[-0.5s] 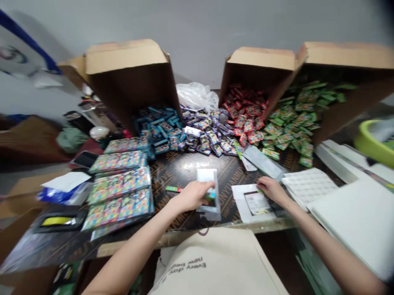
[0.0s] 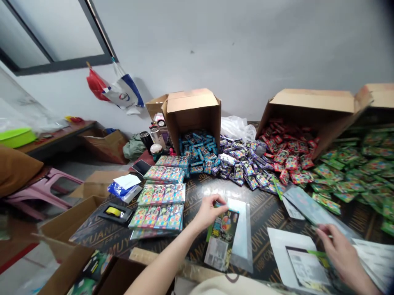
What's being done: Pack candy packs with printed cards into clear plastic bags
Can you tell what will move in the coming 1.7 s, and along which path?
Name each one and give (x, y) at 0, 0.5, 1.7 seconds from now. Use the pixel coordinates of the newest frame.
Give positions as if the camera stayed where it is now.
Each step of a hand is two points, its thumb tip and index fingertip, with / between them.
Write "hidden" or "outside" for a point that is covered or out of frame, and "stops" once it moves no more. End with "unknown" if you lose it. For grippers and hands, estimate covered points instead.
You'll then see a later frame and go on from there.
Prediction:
green and black printed card: (222, 239) (231, 242) (240, 245)
left hand: (228, 208)/(226, 207) (231, 210)/(226, 210) (238, 224)/(237, 222)
right hand: (315, 229)/(318, 231) (239, 209)/(247, 205) (250, 223)/(261, 219)

